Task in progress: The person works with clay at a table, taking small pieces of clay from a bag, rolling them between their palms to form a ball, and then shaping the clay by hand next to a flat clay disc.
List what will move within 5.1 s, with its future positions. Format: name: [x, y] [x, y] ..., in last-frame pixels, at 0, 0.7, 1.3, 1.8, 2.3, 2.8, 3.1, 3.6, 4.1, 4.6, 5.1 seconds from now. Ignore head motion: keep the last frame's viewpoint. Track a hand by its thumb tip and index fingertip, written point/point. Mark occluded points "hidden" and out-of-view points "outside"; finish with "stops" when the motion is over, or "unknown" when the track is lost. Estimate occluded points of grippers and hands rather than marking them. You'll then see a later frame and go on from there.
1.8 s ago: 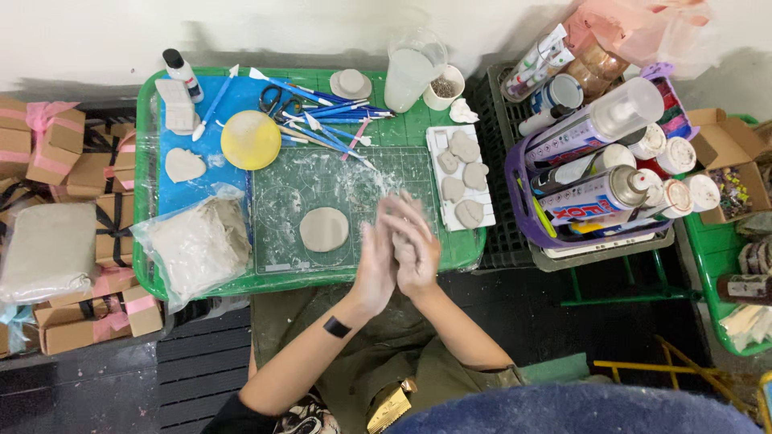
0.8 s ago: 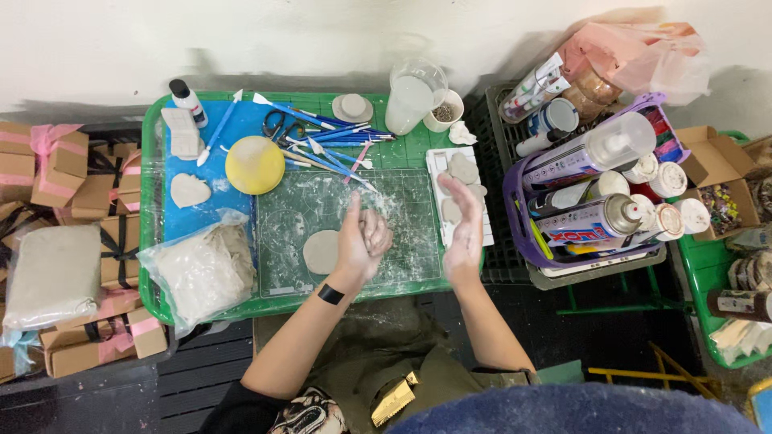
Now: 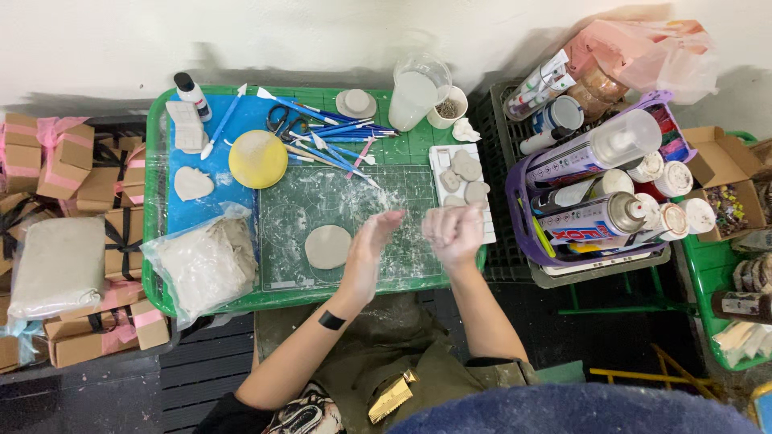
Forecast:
small lump of gray clay: [451, 231] [415, 231] [382, 231] [392, 227] [382, 231] [373, 234] [398, 258] [400, 238] [389, 230] [381, 224] [396, 237]
left hand: [374, 217]/[401, 212] [398, 222]/[404, 226] [359, 194]/[392, 189] [374, 204]/[390, 227] [360, 209]/[387, 194] [355, 202]/[382, 231] [369, 234]/[408, 198] [381, 218]/[389, 179] [370, 201]/[392, 169] [361, 204]/[393, 215] [385, 237]/[369, 211]
right hand: [482, 203]/[454, 239] [442, 203]/[406, 192] [383, 236]/[389, 223] [444, 205]/[416, 193] [427, 213]/[413, 227] [456, 213]/[433, 193] [438, 220]/[406, 177] [392, 242]/[401, 188] [334, 304]/[353, 217] [467, 204]/[471, 164] [402, 226]/[409, 197]

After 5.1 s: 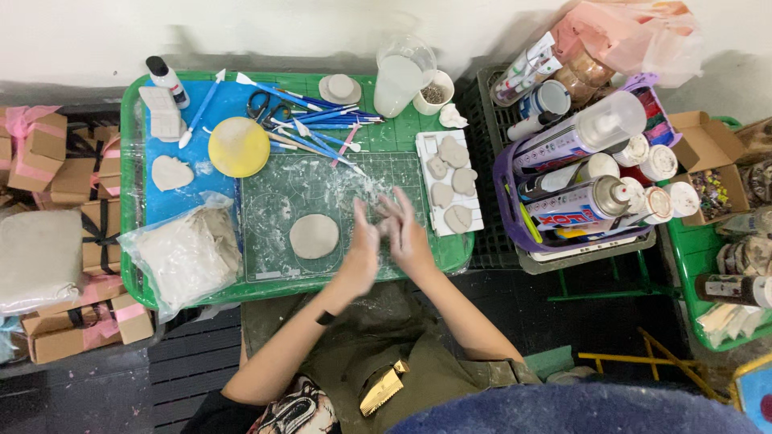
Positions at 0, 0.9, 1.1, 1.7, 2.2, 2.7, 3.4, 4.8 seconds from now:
left hand: [372, 228]/[356, 202] [338, 283]/[325, 224] [332, 283]/[318, 224] [325, 282]/[311, 231] [322, 285]/[312, 236] [327, 241]/[312, 208] [336, 243]/[322, 213] [340, 231]/[316, 207]
right hand: [389, 217]/[397, 188] [357, 194]/[377, 149] [371, 253]/[373, 208] [345, 229]/[341, 186] [342, 217]/[345, 173] [361, 220]/[353, 191] [381, 211]/[376, 182] [367, 204]/[368, 176]

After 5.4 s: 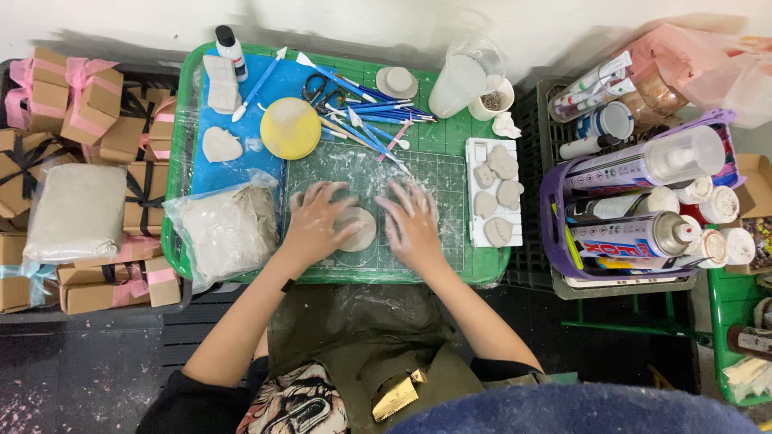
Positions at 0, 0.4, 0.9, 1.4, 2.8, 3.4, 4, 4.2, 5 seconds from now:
blue sculpting tool with white tips: [380, 143] [380, 143] [380, 143] [380, 143] [397, 128] [384, 195] [376, 194] stops
left hand: [359, 229]/[353, 199] [359, 240]/[349, 205] [359, 245]/[350, 210] [347, 239]/[333, 211] [349, 240]/[333, 205] [356, 256]/[336, 205] [356, 258]/[335, 204] [356, 258]/[337, 206] [357, 259]/[332, 201]
right hand: [387, 216]/[380, 195] [384, 222]/[363, 207] [384, 226]/[364, 207] [380, 220]/[364, 206] [397, 110]/[404, 104] [392, 198]/[381, 196] [395, 197]/[374, 192] [389, 200]/[372, 195] [386, 197]/[369, 193]

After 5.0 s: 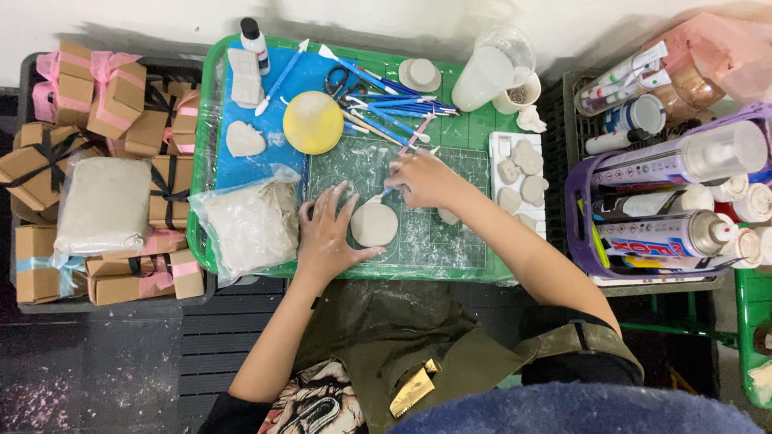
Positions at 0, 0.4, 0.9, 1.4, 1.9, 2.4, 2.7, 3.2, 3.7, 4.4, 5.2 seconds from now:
flat round clay disc: [374, 224] [374, 224] [374, 224] [376, 223] [379, 224] [376, 215] [359, 207] [334, 185] stops
blue sculpting tool with white tips: [392, 189] [386, 179] [377, 187] [375, 189] [408, 179] [431, 176] stops
left hand: [380, 255]/[355, 197] [380, 255]/[359, 205] [381, 251]/[347, 217] [376, 239]/[357, 222] [372, 226]/[363, 225] [345, 212]/[357, 200] [328, 202]/[339, 193] [323, 167]/[319, 148] [332, 187]/[321, 152] [323, 217]/[319, 147] [334, 223]/[336, 152]
right hand: [408, 192]/[391, 188] [398, 180]/[386, 178] [383, 189]/[373, 193] [386, 191]/[373, 196] [413, 181]/[404, 176] [414, 192]/[389, 179] [392, 184]/[368, 174] [359, 185]/[361, 153] [375, 200]/[373, 171] [354, 205]/[341, 148] [379, 189]/[357, 153]

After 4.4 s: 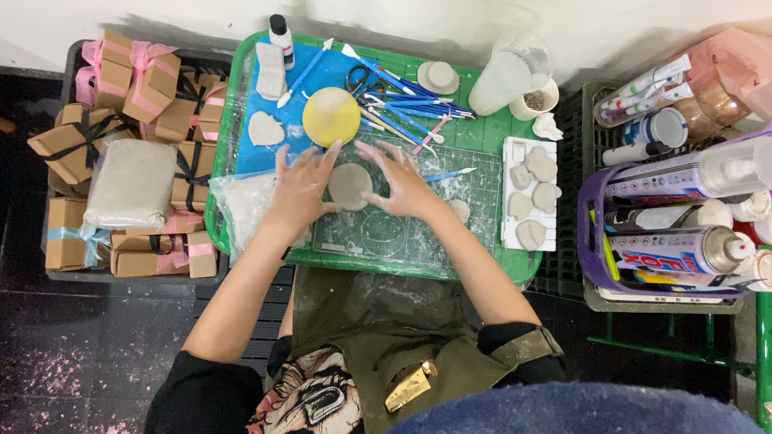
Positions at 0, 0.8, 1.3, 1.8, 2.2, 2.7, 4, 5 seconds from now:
small lump of gray clay: [458, 210] [458, 210] [458, 210] [458, 210] [458, 210] [458, 210] [504, 211] hidden
left hand: [335, 212]/[337, 143] [346, 219]/[353, 148] [360, 220]/[363, 148] [335, 211]/[322, 147] [348, 229]/[329, 179] [365, 236]/[354, 196] [410, 174]/[418, 158] [381, 233]/[380, 199]
right hand: [367, 202]/[358, 145] [392, 188]/[373, 151] [388, 239]/[379, 190] [372, 246]/[385, 198] [373, 238]/[386, 191] [400, 222]/[399, 185] [505, 205]/[512, 187] [437, 192]/[449, 154]

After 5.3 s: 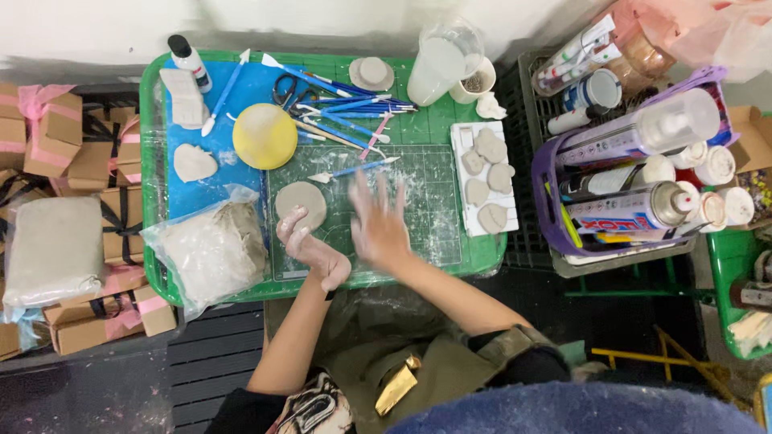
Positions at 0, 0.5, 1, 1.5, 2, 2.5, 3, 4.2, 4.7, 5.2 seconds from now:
left hand: [323, 279]/[307, 228] [312, 287]/[295, 226] [310, 280]/[293, 221] [308, 276]/[291, 219] [389, 315]/[391, 310] [358, 319]/[360, 312] [273, 334]/[276, 330] [399, 220]/[394, 203] [353, 227]/[353, 208] [319, 254]/[315, 231]
right hand: [351, 225]/[354, 181] [361, 227]/[353, 186] [359, 204]/[368, 158] [370, 212]/[371, 170] [389, 230]/[388, 190] [393, 231]/[398, 191] [390, 247]/[381, 213] [413, 199]/[401, 188] [401, 215]/[402, 208] [368, 207]/[371, 167]

